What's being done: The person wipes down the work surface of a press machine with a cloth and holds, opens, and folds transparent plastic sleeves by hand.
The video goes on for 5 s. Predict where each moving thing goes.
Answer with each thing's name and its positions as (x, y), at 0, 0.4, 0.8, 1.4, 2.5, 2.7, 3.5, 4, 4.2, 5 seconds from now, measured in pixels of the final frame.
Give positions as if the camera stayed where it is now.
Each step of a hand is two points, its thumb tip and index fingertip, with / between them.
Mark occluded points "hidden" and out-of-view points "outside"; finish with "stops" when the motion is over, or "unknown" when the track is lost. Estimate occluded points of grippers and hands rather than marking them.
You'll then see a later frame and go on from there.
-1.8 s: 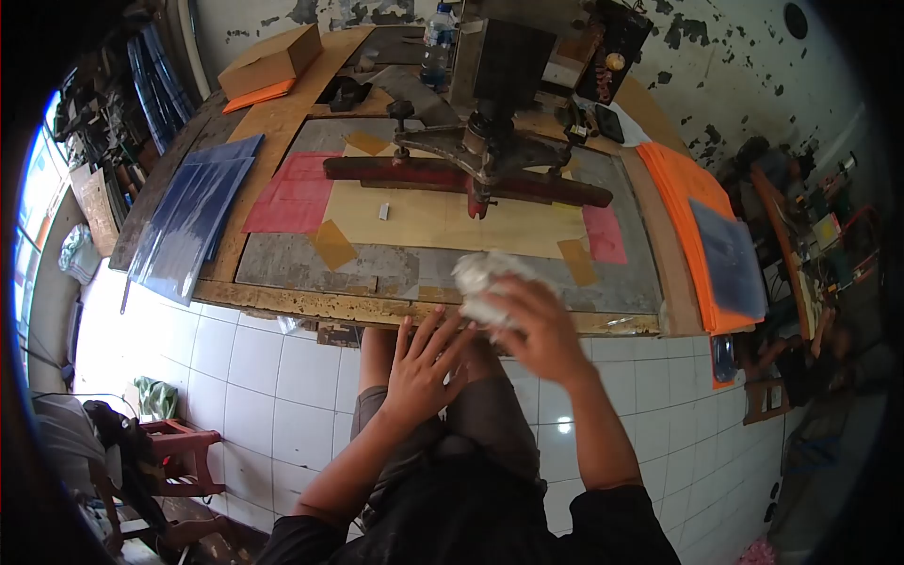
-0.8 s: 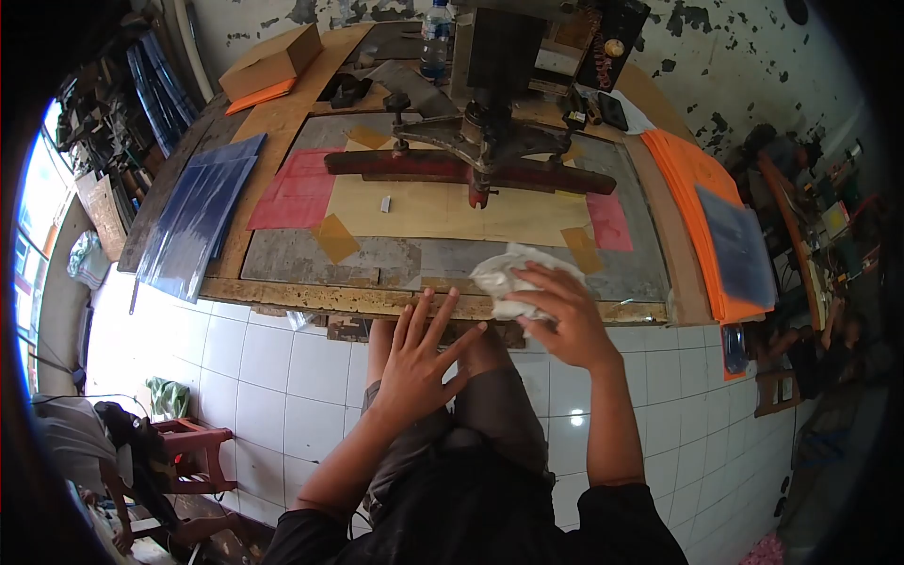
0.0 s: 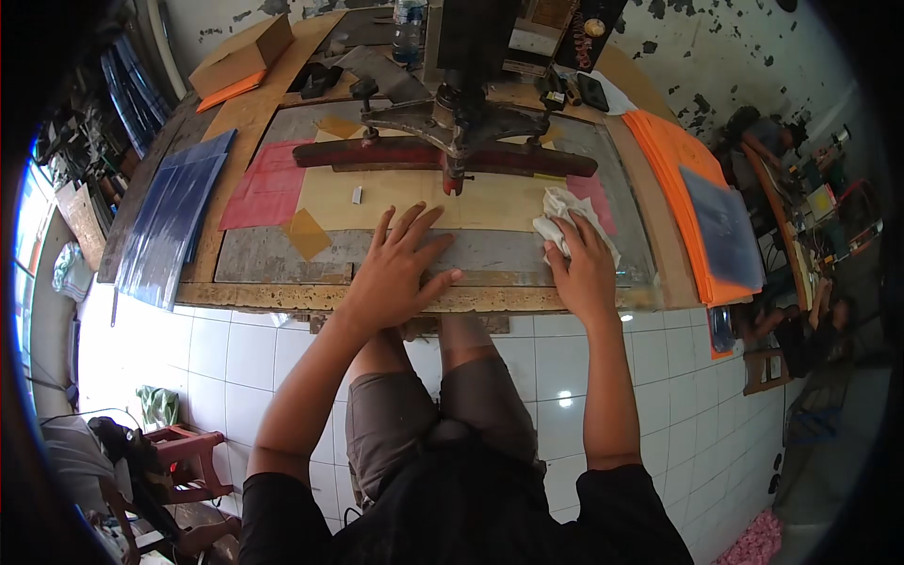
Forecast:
white cloth: (572, 226) (475, 286) (621, 269) (512, 294) (674, 256) stops
transparent plastic sleeve: (501, 268) (496, 267) (499, 266) (497, 266) (497, 287) (504, 298) (492, 289) (460, 250) (451, 254) (446, 261)
left hand: (459, 275)/(447, 234) (445, 268)/(445, 208) (458, 282)/(459, 239) (455, 286)/(460, 236) (454, 368)/(447, 320) (455, 387)/(460, 355) (417, 299)/(407, 265) (369, 245)/(373, 216) (371, 244)/(368, 212) (368, 241)/(367, 211)
right hand: (550, 245)/(560, 220) (447, 337)/(429, 300) (597, 296)/(606, 270) (487, 328)/(476, 315) (647, 313)/(642, 315) (589, 336)/(570, 334) (584, 283)/(590, 261) (534, 235)/(531, 212) (534, 232)/(534, 210) (539, 236)/(537, 221)

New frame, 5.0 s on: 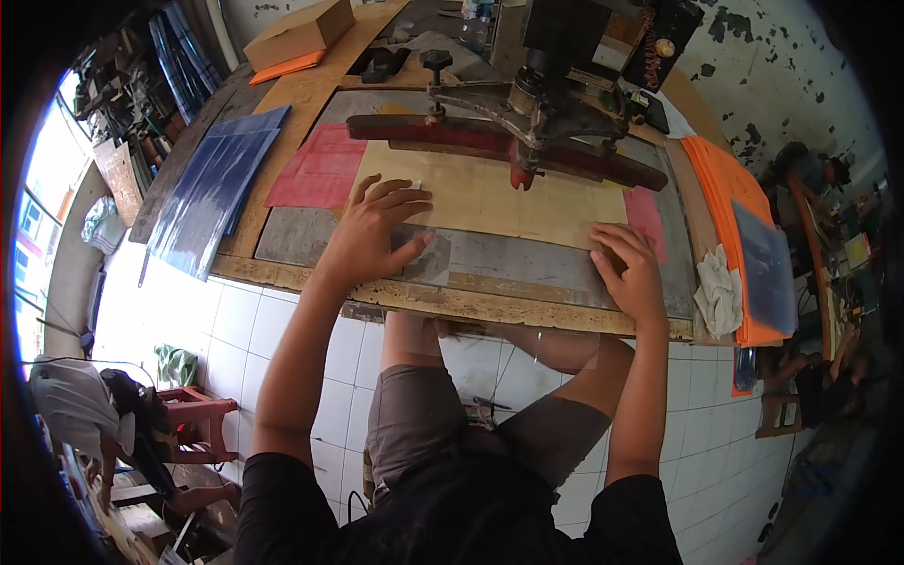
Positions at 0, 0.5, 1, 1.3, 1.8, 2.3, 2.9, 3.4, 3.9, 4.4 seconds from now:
left hand: (425, 237)/(426, 207) (427, 240)/(424, 206) (428, 239)/(425, 206) (427, 240)/(425, 208) (428, 238)/(425, 208) (427, 237)/(425, 209) (425, 236)/(426, 206) (423, 237)/(424, 205) (385, 269)/(377, 236) (373, 305)/(346, 273)
right hand: (596, 255)/(596, 239) (596, 253)/(598, 235) (595, 253)/(597, 234) (598, 253)/(600, 234) (597, 253)/(598, 235) (598, 251)/(599, 234) (599, 250)/(599, 235) (600, 250)/(601, 234) (617, 284)/(620, 273) (628, 284)/(628, 276)

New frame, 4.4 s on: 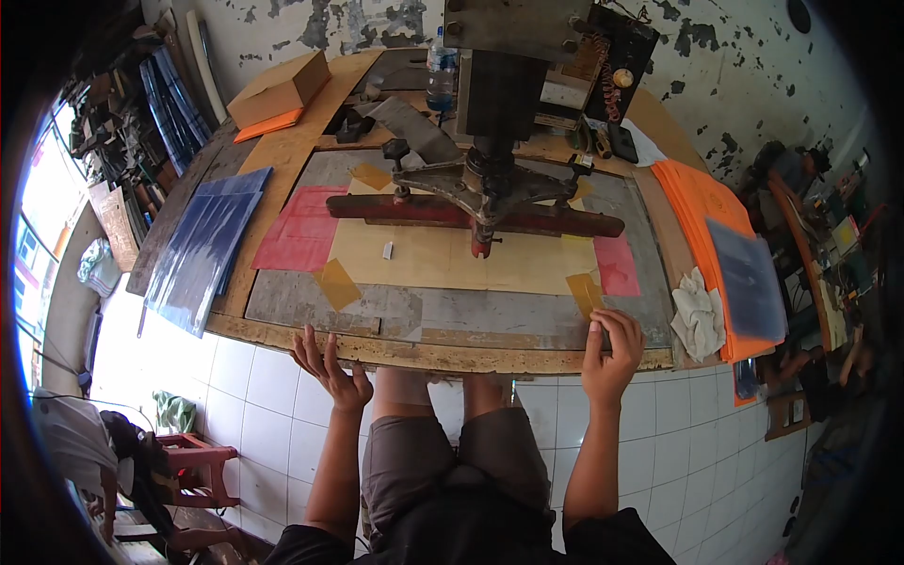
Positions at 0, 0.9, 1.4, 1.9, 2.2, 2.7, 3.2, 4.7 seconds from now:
transparent plastic sleeve: (480, 311) (481, 311) (480, 311) (480, 312) (480, 312) (479, 314) (466, 326) (480, 307)
right hand: (595, 324)/(595, 317) (596, 325)/(595, 318) (597, 324)/(594, 319) (596, 324)/(595, 320) (596, 324)/(595, 320) (596, 324)/(594, 321) (587, 330)/(588, 323) (553, 246)/(562, 222)

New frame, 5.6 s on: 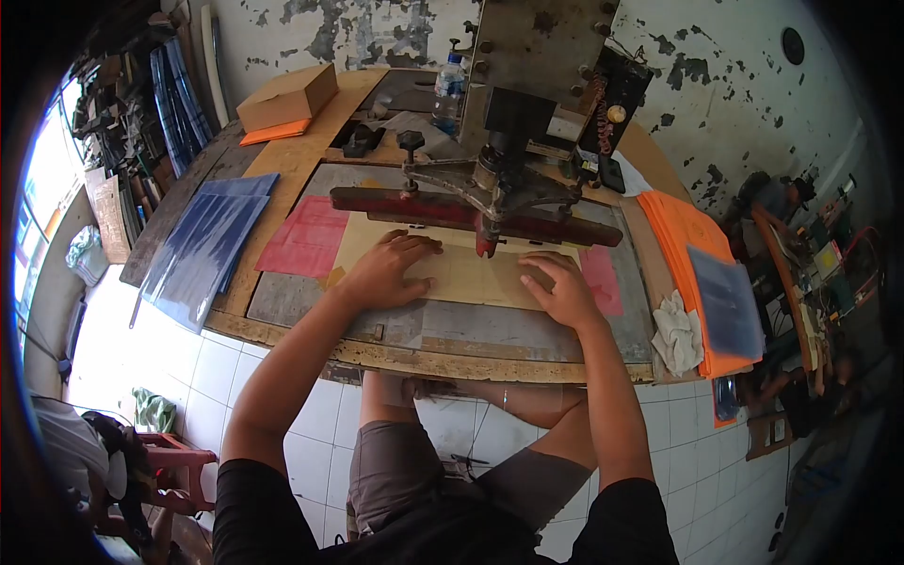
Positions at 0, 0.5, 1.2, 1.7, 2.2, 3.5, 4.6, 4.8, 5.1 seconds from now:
left hand: (428, 282)/(434, 256) (427, 280)/(432, 256) (420, 277)/(420, 254) (406, 316)/(403, 296) (410, 313)/(405, 281) stops
right hand: (524, 280)/(524, 261) (519, 287)/(515, 266) (528, 292)/(531, 261) (548, 308)/(547, 298) (546, 305)/(546, 286) stops

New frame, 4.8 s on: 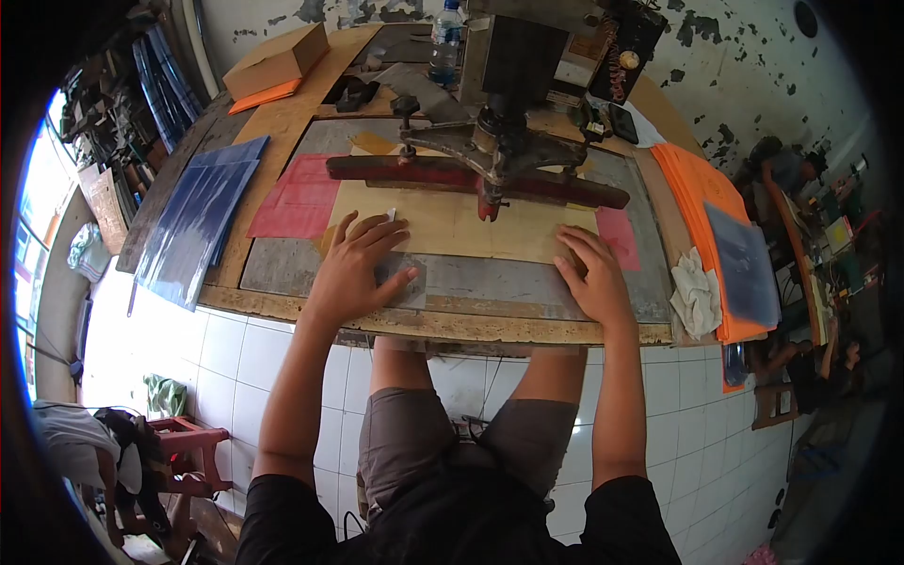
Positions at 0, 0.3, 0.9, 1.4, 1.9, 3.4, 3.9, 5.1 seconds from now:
transparent plastic sleeve: (483, 280) (483, 281) (478, 284) (476, 282) (482, 282) (467, 289) (458, 301) (519, 294)
left hand: (413, 273)/(403, 234) (413, 271)/(403, 234) (382, 284)/(376, 252) (378, 336)/(351, 311) (385, 327)/(352, 313) (385, 331)/(353, 314) (380, 335)/(354, 312) (471, 360)/(474, 322)
right hand: (559, 260)/(563, 236) (558, 260)/(563, 236) (565, 286)/(571, 263) (579, 284)/(583, 268) (584, 282)/(588, 269) (532, 349)/(522, 325) (538, 336)/(513, 315) (686, 295)/(704, 272)

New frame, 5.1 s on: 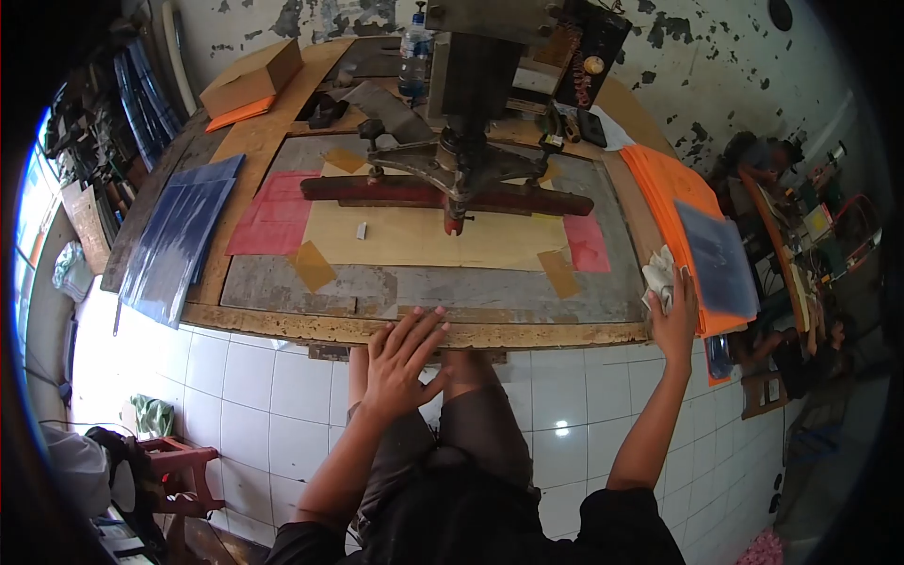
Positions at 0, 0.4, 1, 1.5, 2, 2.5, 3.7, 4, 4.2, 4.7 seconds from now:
white cloth: (660, 277) (516, 301) (512, 290) (450, 295) (565, 277) (524, 282) (586, 257) (486, 288) (531, 268) (505, 292)
left hand: (445, 367)/(445, 330) (441, 367)/(446, 337) (441, 365)/(446, 338) (438, 367)/(437, 345) (439, 365)/(449, 343) (436, 365)/(448, 341) (466, 369)/(468, 331) stops
right hand: (657, 292)/(675, 269) (529, 337)/(527, 297) (489, 329)/(486, 291) (442, 323)/(436, 299) (552, 286)/(552, 265) (506, 303)/(505, 275) (563, 260)/(573, 240) (478, 321)/(467, 290) (499, 290)/(497, 265) (492, 330)/(478, 307)

